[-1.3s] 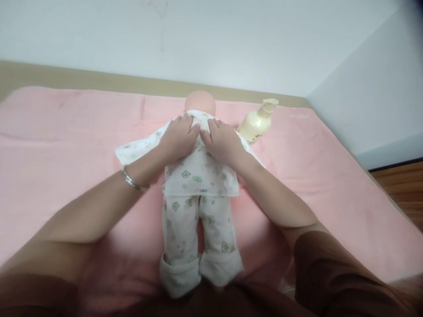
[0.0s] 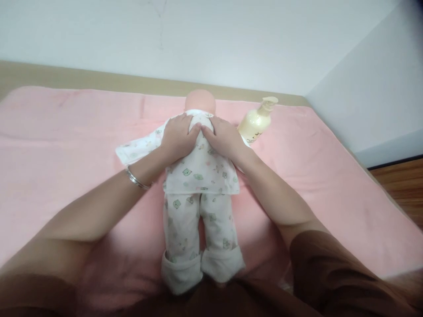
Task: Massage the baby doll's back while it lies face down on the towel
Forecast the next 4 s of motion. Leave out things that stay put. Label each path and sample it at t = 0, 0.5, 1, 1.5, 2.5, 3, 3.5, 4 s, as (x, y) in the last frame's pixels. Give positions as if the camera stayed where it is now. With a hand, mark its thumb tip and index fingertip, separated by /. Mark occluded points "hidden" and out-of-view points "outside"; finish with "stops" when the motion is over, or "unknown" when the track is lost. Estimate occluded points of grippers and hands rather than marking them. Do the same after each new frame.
right hand: (203, 124)/(205, 128) (202, 130)/(205, 132) (204, 125)/(206, 126) (204, 124)/(205, 128) (203, 129)/(205, 130) (201, 130)/(203, 117) (201, 130)/(207, 121) (201, 134)/(203, 136)

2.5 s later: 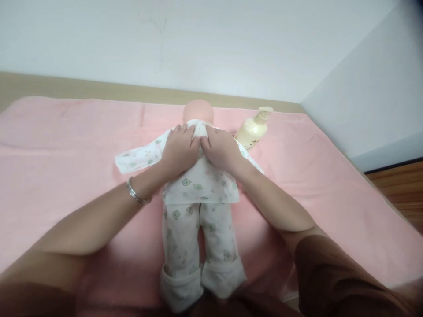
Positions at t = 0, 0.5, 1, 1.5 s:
right hand: (203, 137)/(204, 138) (201, 138)/(203, 125) (201, 138)/(207, 129) (201, 142)/(203, 144)

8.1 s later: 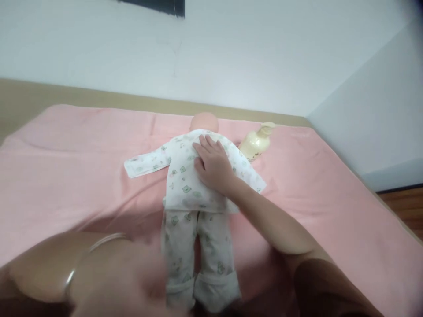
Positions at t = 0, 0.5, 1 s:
right hand: (199, 158)/(192, 146) (272, 98)/(265, 90) (259, 115)/(251, 126)

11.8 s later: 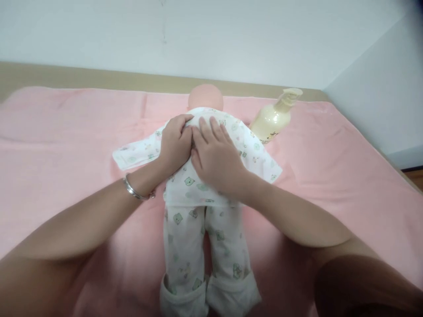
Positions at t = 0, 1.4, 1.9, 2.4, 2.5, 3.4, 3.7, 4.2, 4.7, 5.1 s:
left hand: (187, 129)/(195, 122) (195, 129)/(198, 124) (195, 124)/(199, 128) (201, 133)/(205, 121) (201, 133)/(202, 119) (201, 133)/(203, 119) (200, 133)/(203, 119) (200, 133)/(202, 118) (201, 132)/(197, 114) (201, 131)/(197, 116)
right hand: (194, 147)/(193, 125) (208, 130)/(209, 128) (207, 138)/(210, 133) (207, 124)/(213, 125) (207, 125)/(214, 125) (207, 125)/(215, 123) stops

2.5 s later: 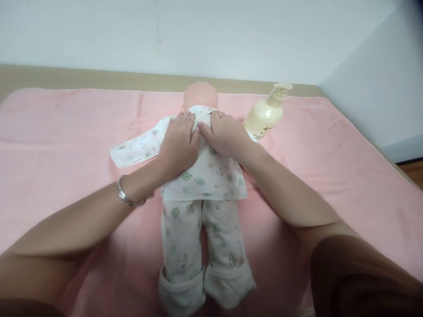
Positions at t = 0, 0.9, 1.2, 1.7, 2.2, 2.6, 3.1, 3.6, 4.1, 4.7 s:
left hand: (195, 130)/(197, 116) (196, 130)/(198, 117) (195, 130)/(198, 116) (195, 130)/(197, 116) (196, 129)/(192, 112) (196, 128)/(192, 113) (193, 130)/(198, 118) (187, 124)/(192, 117) (193, 122)/(197, 123) (192, 120)/(197, 119)
right hand: (201, 122)/(209, 122) (202, 122)/(210, 120) (201, 122)/(210, 121) (201, 122)/(210, 120) (200, 122)/(210, 115) (201, 123)/(209, 118) (199, 123)/(210, 111) (202, 125)/(208, 115) (200, 136)/(196, 126) (194, 141)/(199, 122)

